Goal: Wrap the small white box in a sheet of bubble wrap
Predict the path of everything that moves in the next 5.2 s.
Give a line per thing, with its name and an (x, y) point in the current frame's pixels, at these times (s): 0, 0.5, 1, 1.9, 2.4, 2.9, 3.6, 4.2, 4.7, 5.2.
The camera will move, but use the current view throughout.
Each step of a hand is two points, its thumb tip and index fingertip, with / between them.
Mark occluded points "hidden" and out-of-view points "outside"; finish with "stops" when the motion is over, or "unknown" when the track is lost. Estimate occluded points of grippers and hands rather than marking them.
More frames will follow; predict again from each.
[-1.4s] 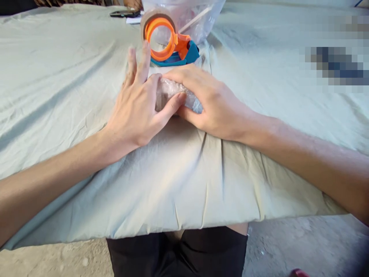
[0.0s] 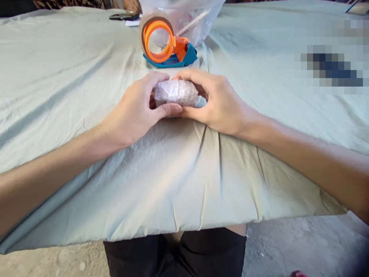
sheet of bubble wrap: (176, 92) (176, 95) (177, 93) (182, 101) (179, 117) (182, 114) (183, 109) (185, 110) (178, 111) (186, 114)
piece of clear tape: hidden hidden hidden hidden hidden (354, 218) hidden hidden (187, 42) (183, 65)
left hand: (188, 107)/(175, 84) (175, 109)/(168, 86) (173, 109)/(166, 87) (183, 104)/(174, 94) (181, 120)/(165, 112) (177, 127)/(167, 115) (177, 124)/(171, 111) (179, 122)/(168, 114) (186, 125)/(172, 114) (186, 113)/(174, 115)
right hand: (166, 117)/(168, 88) (172, 114)/(170, 88) (172, 116)/(171, 88) (168, 114)/(185, 95) (220, 44)/(191, 97) (291, 213)/(296, 155) unknown

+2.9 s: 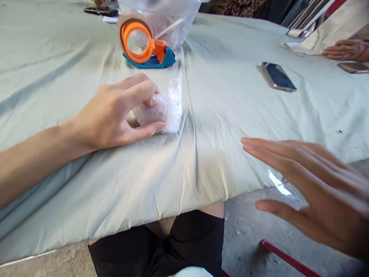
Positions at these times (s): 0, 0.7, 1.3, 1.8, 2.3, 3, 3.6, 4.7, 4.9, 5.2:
piece of clear tape: (280, 183) hidden hidden (158, 47) (156, 67) (153, 80) (155, 87) hidden hidden hidden
left hand: (157, 124)/(146, 112) (157, 121)/(150, 108) (159, 119)/(147, 111) (164, 121)/(151, 111) (163, 110)/(153, 112) (163, 106)/(151, 109) (167, 106)/(150, 107) (178, 110)/(160, 88) (174, 108)/(163, 89) (175, 110)/(165, 96)

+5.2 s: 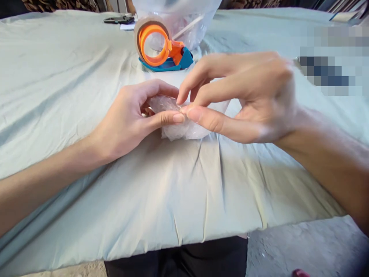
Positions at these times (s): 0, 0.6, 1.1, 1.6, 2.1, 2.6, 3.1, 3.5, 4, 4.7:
sheet of bubble wrap: (183, 123) (182, 127) (190, 121) (188, 121) (188, 120) (189, 121) (182, 122) (176, 121) (176, 124) (178, 119)
left hand: (202, 121)/(187, 104) (201, 122)/(186, 104) (198, 120)/(187, 92) (186, 122)/(189, 80) (194, 122)/(191, 66) (195, 122)/(195, 90) (203, 137)/(184, 89) (204, 137)/(180, 102) (197, 135)/(192, 82) (191, 136)/(188, 79)
right hand: (188, 112)/(195, 122) (185, 108)/(193, 125) (179, 95)/(190, 117) (187, 58)/(194, 79) (191, 75)/(225, 109) (169, 93)/(219, 110) (175, 101)/(187, 105) (189, 95)/(177, 106) (166, 112)/(168, 106) (176, 94)/(183, 108)

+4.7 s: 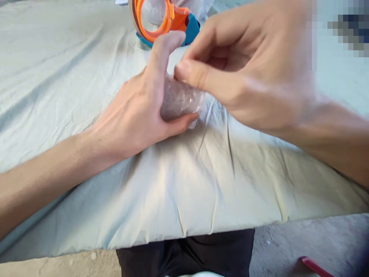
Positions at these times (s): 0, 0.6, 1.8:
sheet of bubble wrap: (182, 100) (185, 102) (196, 105)
left hand: (197, 120)/(193, 47) (188, 123)/(203, 36) (186, 129)/(238, 12)

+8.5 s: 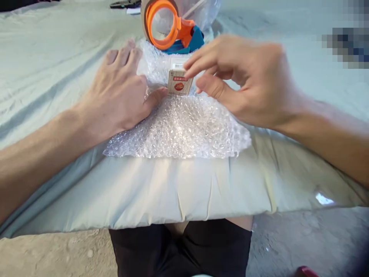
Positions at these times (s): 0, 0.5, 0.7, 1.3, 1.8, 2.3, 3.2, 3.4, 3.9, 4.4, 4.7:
small white box: (180, 79) (183, 75) (183, 76) (214, 62) (226, 59) (239, 63) (238, 60) (239, 60) (238, 60) (227, 33) (198, 78)
sheet of bubble wrap: (179, 119) (175, 117) (179, 120) (187, 111) (187, 109) (186, 106) (186, 106) (186, 107) (184, 103) (186, 104) (186, 112)
left hand: (164, 88)/(145, 83) (175, 99)/(174, 70) (186, 106)/(181, 83) (185, 108)/(172, 77) (184, 106)/(177, 79) (178, 101)/(174, 80) (168, 95)/(172, 96) (169, 99)/(172, 81) (173, 99)/(167, 83) (178, 105)/(171, 80) (180, 107)/(171, 58)
right hand: (195, 81)/(184, 82) (192, 95)/(183, 55) (184, 95)/(182, 59) (218, 74)/(209, 42) (214, 70)/(209, 50) (223, 64)/(226, 62) (218, 76)/(224, 42) (217, 74)/(229, 36) (220, 79)/(229, 46) (208, 46)/(213, 27) (193, 94)/(187, 62)

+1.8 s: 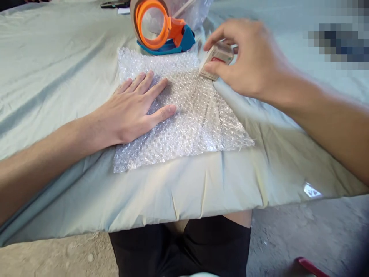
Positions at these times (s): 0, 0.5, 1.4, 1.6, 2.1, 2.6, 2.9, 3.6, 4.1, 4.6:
small white box: (216, 61) (228, 64) (228, 61) (229, 61) (228, 62) (212, 37) (188, 80) (173, 86) (179, 81) (181, 81)
left hand: (177, 107)/(169, 81) (170, 103)/(167, 82) (160, 97)/(165, 97) (162, 101)/(165, 83) (166, 101)/(160, 85) (171, 107)/(164, 82) (173, 109)/(163, 61) (169, 97)/(173, 73) (171, 108)/(167, 69) (153, 92)/(157, 80)
right hand: (205, 71)/(199, 53) (214, 66)/(216, 63) (210, 77)/(214, 45) (209, 75)/(218, 39) (212, 80)/(219, 48) (195, 50)/(199, 32) (185, 96)/(177, 64) (184, 94)/(176, 69) (187, 96)/(183, 72) (186, 96)/(179, 70)

